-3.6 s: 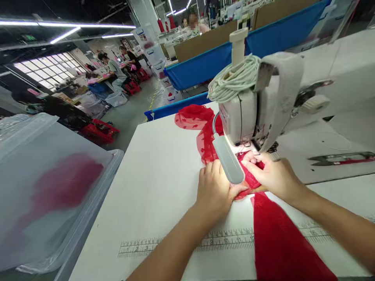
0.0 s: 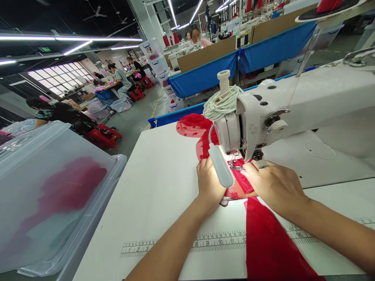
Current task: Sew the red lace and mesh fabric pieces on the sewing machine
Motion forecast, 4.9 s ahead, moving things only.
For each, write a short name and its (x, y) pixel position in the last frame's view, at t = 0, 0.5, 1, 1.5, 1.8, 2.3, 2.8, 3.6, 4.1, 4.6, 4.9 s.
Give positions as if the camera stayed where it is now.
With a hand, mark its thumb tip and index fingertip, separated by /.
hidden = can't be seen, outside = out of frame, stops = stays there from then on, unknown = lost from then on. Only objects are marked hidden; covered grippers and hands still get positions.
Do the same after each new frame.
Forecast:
red-handled thread snips: (238, 168) (237, 169) (242, 171) (277, 170) (301, 170) stops
red lace and mesh piece: (226, 160) (224, 161) (223, 160) (225, 165) (211, 159) (208, 157) (208, 158) (208, 156) (207, 155) (206, 152) (206, 155)
red lace and mesh piece: (271, 245) (271, 245) (271, 245) (271, 245) (271, 245) (271, 245) (271, 245) (271, 245) (265, 241) (260, 236) (260, 238)
right hand: (260, 175)/(254, 182) (261, 176)/(255, 183) (263, 173)/(262, 184) (280, 170)/(270, 176) (263, 184)/(241, 180) (265, 183)/(244, 181) (262, 182)/(243, 180) (254, 182)/(239, 177) (245, 178)/(240, 179) (249, 176)/(242, 179) (252, 176)/(247, 182)

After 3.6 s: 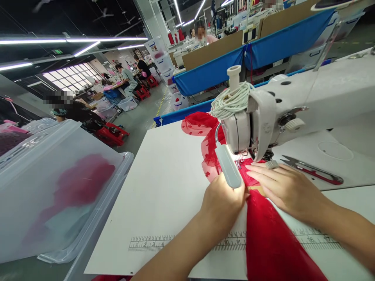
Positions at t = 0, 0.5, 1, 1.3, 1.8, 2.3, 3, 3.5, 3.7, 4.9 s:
red lace and mesh piece: (272, 244) (272, 242) (267, 237) (266, 239) (268, 242) (270, 243) (271, 241) (272, 242) (272, 241) (272, 237)
right hand: (261, 182)/(245, 176) (252, 178)/(247, 179) (257, 176)/(249, 179) (260, 176)/(254, 182) (259, 177)/(253, 183) (256, 176)/(254, 182) (264, 181)/(244, 179) (265, 182)/(243, 179) (265, 180)/(243, 177) (261, 179)/(240, 176)

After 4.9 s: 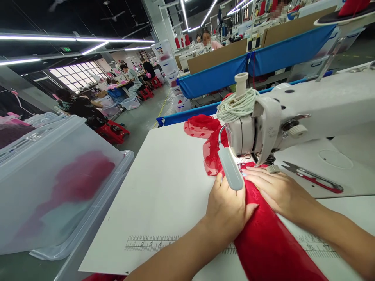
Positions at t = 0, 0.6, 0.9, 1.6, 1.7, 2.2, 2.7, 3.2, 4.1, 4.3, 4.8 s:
red lace and mesh piece: (213, 154) (206, 172) (207, 188) (209, 196) (210, 194) (216, 194) (220, 195) (230, 194) (222, 200) (215, 200) (210, 201)
red lace and mesh piece: (271, 244) (277, 264) (279, 270) (287, 278) (290, 280) (289, 280) (287, 276) (284, 272) (284, 265) (281, 265) (277, 260)
left hand: (259, 203)/(246, 179) (233, 217)/(217, 210) (200, 168)/(205, 168) (203, 162)/(199, 174) (204, 162)/(198, 174) (217, 168)/(211, 166) (220, 168)/(216, 167) (217, 165)/(216, 166) (223, 180)/(210, 175) (213, 175)/(206, 173) (210, 172)/(210, 174)
right hand: (261, 184)/(241, 179) (262, 199)/(248, 207) (229, 206)/(218, 205) (232, 211)/(221, 212) (233, 212)/(221, 212) (235, 211)/(222, 213) (235, 209)/(224, 211) (234, 207)/(229, 214) (243, 186)/(243, 189) (246, 189)/(250, 194) (246, 191)/(251, 196)

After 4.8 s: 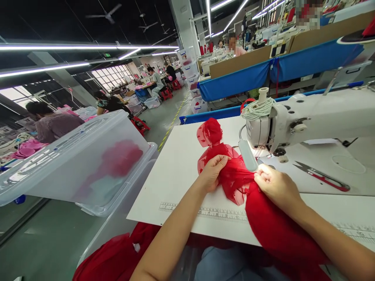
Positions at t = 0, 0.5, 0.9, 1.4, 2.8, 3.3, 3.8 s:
red lace and mesh piece: (230, 173) (225, 173) (221, 171) (219, 173) (225, 148) (229, 144) (229, 144)
red lace and mesh piece: (278, 226) (277, 227) (272, 221) (271, 218) hidden (256, 171) (271, 221)
small red mesh piece: (210, 133) (210, 133) (210, 133) (210, 133) (211, 123) (216, 120) (216, 120)
left hand: (231, 156)/(229, 160) (242, 176)/(234, 166) (229, 188)/(220, 181) (221, 159)/(204, 170) (211, 129)/(212, 126) (210, 136)/(209, 129) (232, 233)/(238, 215)
right hand: (257, 177)/(262, 181) (249, 175)/(263, 184) stops

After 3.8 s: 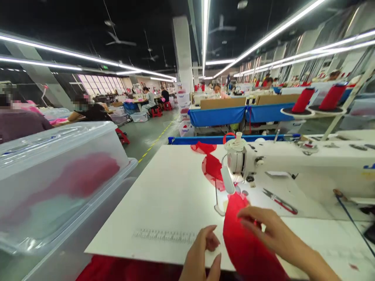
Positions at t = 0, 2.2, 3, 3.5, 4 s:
red lace and mesh piece: (246, 242) (254, 234) (249, 240) (251, 237) (254, 239)
left hand: (213, 261)/(219, 238) (243, 235)/(247, 232) (249, 203)/(239, 212) (235, 205)/(236, 203) (233, 209)/(234, 209)
right hand: (242, 218)/(237, 221) (260, 209)/(258, 210) (246, 208)/(245, 209) (251, 204)/(246, 196) (255, 199)/(247, 197)

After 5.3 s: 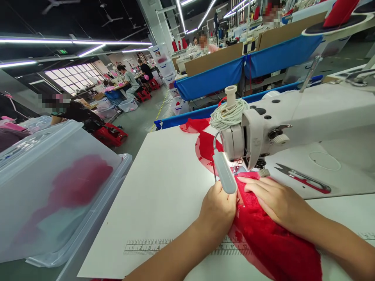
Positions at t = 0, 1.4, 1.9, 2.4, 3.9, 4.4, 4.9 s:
red lace and mesh piece: (271, 230) (271, 229) (270, 230) (267, 227) (268, 221) stops
left hand: (229, 193)/(237, 190) (225, 189)/(236, 189) (231, 184)/(238, 191) unknown
right hand: (261, 194)/(244, 191) (258, 189)/(242, 186) (251, 188)/(242, 187) (249, 190)/(241, 185) (261, 188)/(243, 184) (259, 191)/(243, 190) (265, 192)/(252, 195)

